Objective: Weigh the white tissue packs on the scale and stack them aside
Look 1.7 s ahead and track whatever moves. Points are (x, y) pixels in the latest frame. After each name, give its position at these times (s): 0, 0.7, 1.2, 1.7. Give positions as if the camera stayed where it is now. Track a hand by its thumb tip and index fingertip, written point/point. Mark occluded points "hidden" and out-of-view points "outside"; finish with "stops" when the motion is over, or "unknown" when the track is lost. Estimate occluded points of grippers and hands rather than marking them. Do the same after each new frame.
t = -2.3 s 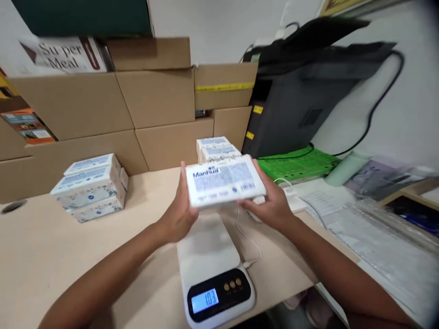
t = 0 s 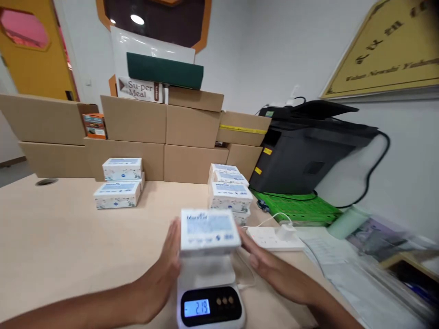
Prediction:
white Manhua tissue pack: (209, 232) (213, 242) stops
left hand: (174, 255)/(173, 218) (180, 247)/(182, 222) (165, 237)/(175, 220) (165, 237)/(177, 220)
right hand: (246, 254)/(231, 221) (240, 250)/(228, 220) (259, 235)/(247, 211) (264, 232)/(254, 209)

